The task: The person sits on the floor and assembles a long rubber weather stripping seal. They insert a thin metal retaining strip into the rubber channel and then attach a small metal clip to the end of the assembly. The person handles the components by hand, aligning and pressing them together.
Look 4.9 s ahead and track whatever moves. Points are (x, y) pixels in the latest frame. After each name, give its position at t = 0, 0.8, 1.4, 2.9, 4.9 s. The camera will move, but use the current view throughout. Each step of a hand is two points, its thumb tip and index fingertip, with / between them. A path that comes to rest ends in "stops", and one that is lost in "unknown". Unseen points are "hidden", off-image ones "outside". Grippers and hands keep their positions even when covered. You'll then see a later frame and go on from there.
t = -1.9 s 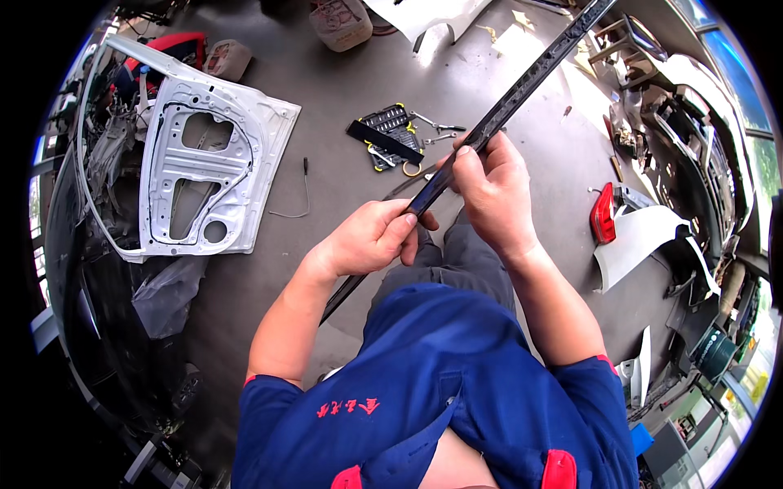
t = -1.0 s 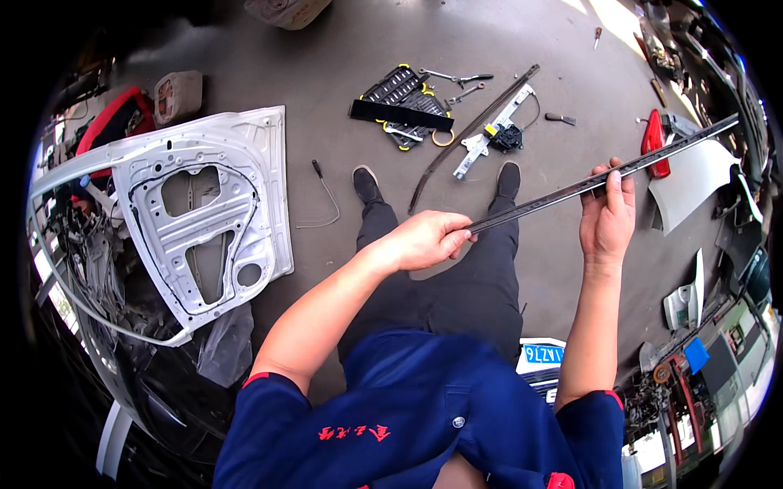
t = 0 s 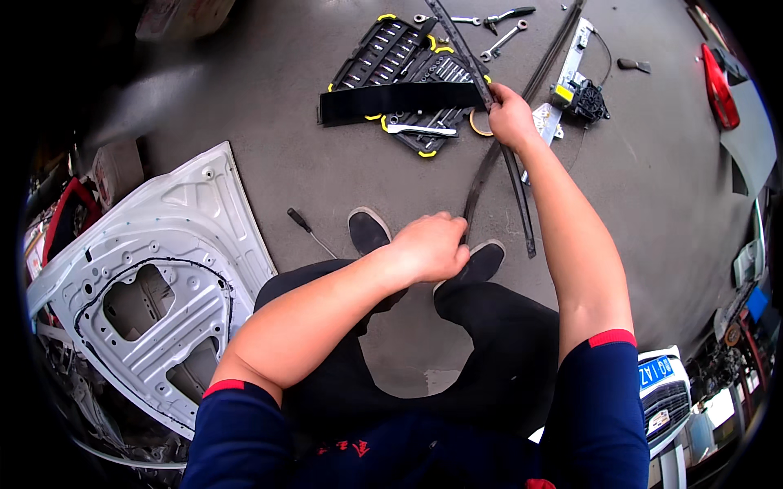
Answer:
long black weatherstrip trim: (488, 98) (441, 92) stops
white-backed sealant tape strip: (422, 130) (422, 130) (415, 133) (447, 113) (266, 66)
left hand: (460, 248)/(457, 233) (415, 157)/(414, 144) (390, 111)/(387, 105) (434, 83)/(456, 99) (289, 59)/(292, 67)
right hand: (494, 104)/(487, 86) (468, 97)/(469, 92) (433, 143)/(433, 134) (469, 147)/(476, 137) (544, 323)/(546, 312)

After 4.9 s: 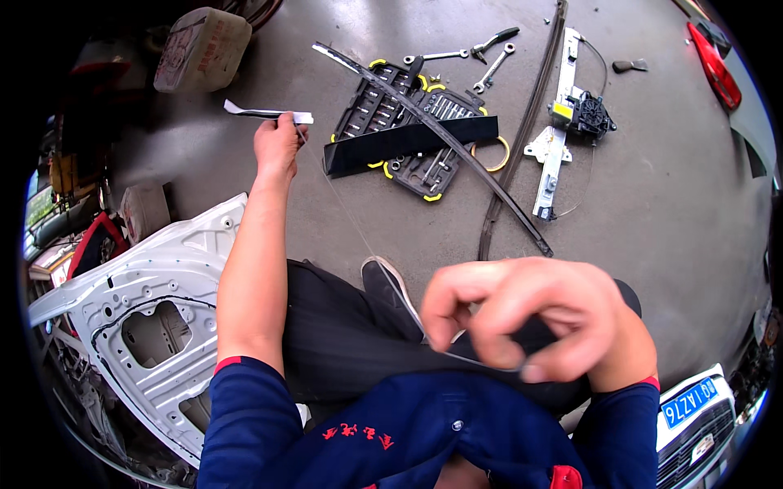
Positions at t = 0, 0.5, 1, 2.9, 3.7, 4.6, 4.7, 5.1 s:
white-backed sealant tape strip: (269, 115) (202, 180) (163, 144) (403, 164) (425, 174) (424, 168) (423, 167) (435, 174)
small black rubbery sealant piece: hidden hidden hidden hidden (712, 171) (607, 131) (593, 128) (579, 121)
left hand: (292, 108)/(296, 115) (219, 167)/(224, 172) (177, 132)/(185, 136) (420, 160)/(421, 172) (438, 185)/(436, 189) (440, 188)/(435, 188) (437, 188)/(431, 187) (443, 186)/(437, 190)

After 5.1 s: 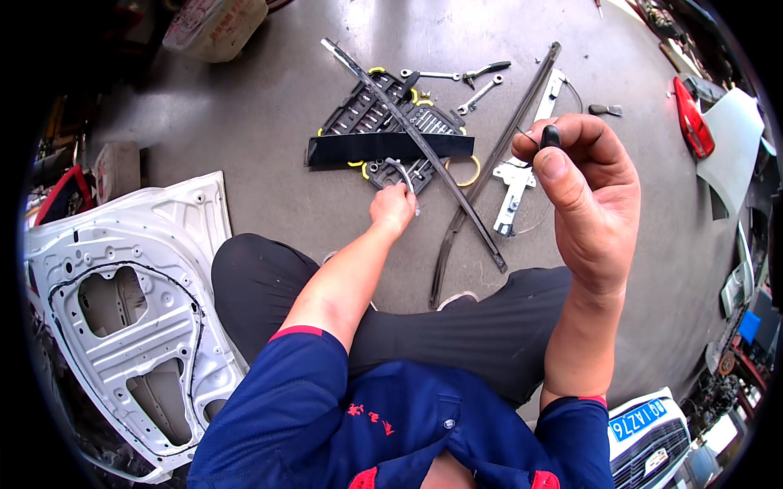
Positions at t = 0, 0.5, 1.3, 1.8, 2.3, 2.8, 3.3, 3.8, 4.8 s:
white-backed sealant tape strip: (405, 181) (427, 192) stops
small black rubbery sealant piece: (549, 138) (529, 134) (448, 158) (439, 179) (434, 181) (429, 155) (415, 169) (427, 159) (440, 197)
left hand: (410, 194)/(403, 197) (463, 130)/(494, 147) (447, 152)/(454, 171) (437, 169)/(435, 196) (432, 171)/(438, 189) (406, 129)/(445, 136) (414, 154)/(432, 130) (426, 164)/(457, 117) (435, 191)/(418, 198)
right hand: (544, 157)/(546, 131) (531, 156)/(528, 129) (442, 179)/(457, 153) (462, 173)/(464, 176) (443, 179)/(439, 172) (441, 170)/(442, 154) (425, 191)/(428, 169) (430, 169)/(435, 152) (442, 209)/(455, 176)

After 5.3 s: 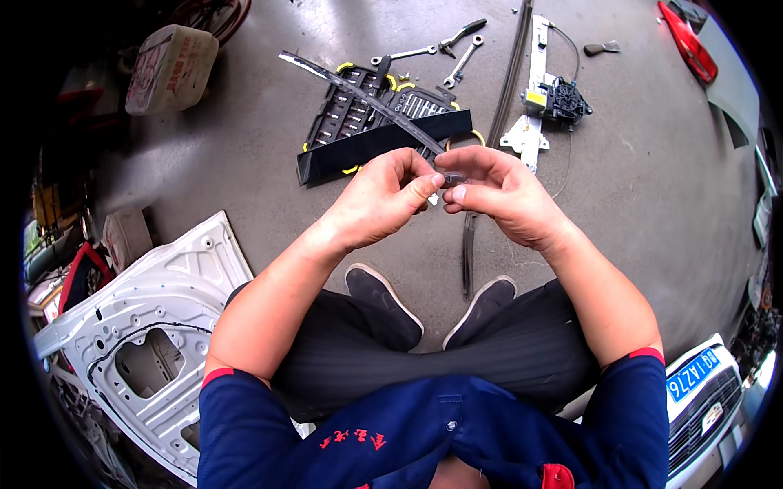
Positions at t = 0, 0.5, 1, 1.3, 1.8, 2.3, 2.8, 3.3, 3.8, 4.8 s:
small black rubbery sealant piece: (450, 180) (443, 166) (442, 176) (450, 168) (439, 174) (435, 159) (440, 178) (436, 158) (439, 182) (443, 185)
left hand: (444, 178)/(427, 189) (426, 164)/(427, 161) (429, 174)/(423, 176) (420, 165)/(430, 141) (432, 179)/(435, 173) (411, 150)/(422, 146) (430, 182)/(433, 173) (419, 168)/(438, 147) (430, 183)/(423, 179) (433, 186)/(429, 191)
right hand: (451, 181)/(442, 166) (457, 163)/(449, 154) (449, 180)/(446, 181) (462, 169)/(457, 168) (447, 179)/(444, 175) (452, 169)/(446, 163) (447, 182)/(447, 178) (452, 176)/(450, 175) (443, 186)/(443, 182) (439, 195)/(437, 176)

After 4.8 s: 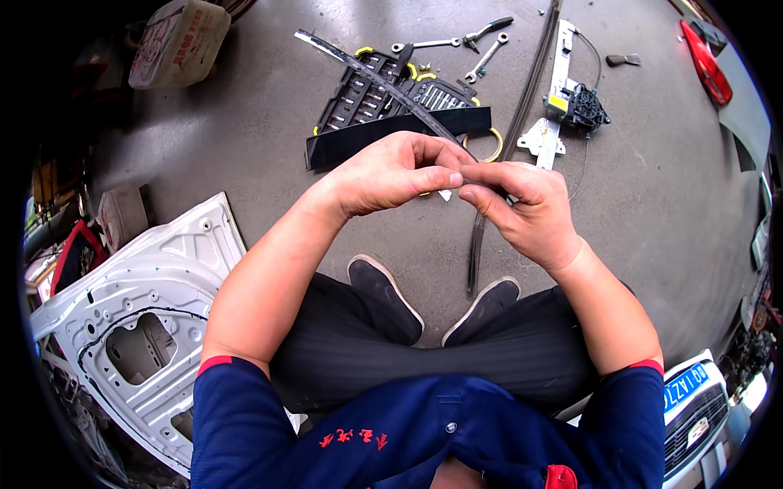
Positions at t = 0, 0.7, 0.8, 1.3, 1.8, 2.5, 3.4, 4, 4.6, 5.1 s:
small black rubbery sealant piece: (470, 183) (497, 176) (501, 176) (490, 178) (484, 198) (485, 188) (478, 180) (478, 177) (472, 177) (483, 180)
left hand: (460, 184)/(454, 188) (468, 169)/(458, 169) (466, 168)/(456, 167) (444, 155)/(474, 144) (458, 199)/(453, 197) (455, 174)/(458, 171) (463, 185)/(459, 176) (465, 185)/(479, 169) (454, 167)/(480, 149) (467, 184)/(456, 175)
right hand: (466, 194)/(466, 174) (484, 178)/(484, 173) (486, 178)/(487, 172) (477, 187)/(481, 174) (469, 207)/(477, 199) (475, 200)/(479, 188) (480, 189)/(483, 180) (485, 186)/(492, 183) (489, 189)/(495, 181) (484, 192)/(496, 187)

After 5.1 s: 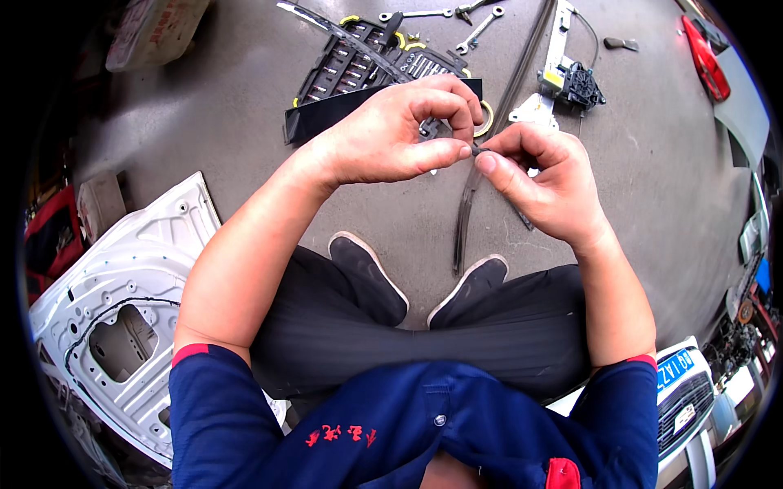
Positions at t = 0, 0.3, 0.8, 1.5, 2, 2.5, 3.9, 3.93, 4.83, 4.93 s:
left hand: (459, 154)/(448, 144) (453, 145)/(465, 127) (455, 154)/(450, 144) (457, 150)/(479, 132) (457, 148)/(449, 140) (464, 156)/(468, 142) (462, 153)/(458, 142) (461, 153)/(456, 143) (464, 152)/(462, 142) (465, 147)/(469, 136)
right hand: (478, 163)/(491, 158) (487, 159)/(492, 152) (472, 166)/(477, 161) (478, 165)/(483, 153) (478, 164)/(487, 156) (471, 166)/(475, 157) (484, 157)/(492, 156) (484, 157)/(492, 157) (483, 160)/(489, 151) (488, 155)/(493, 145)

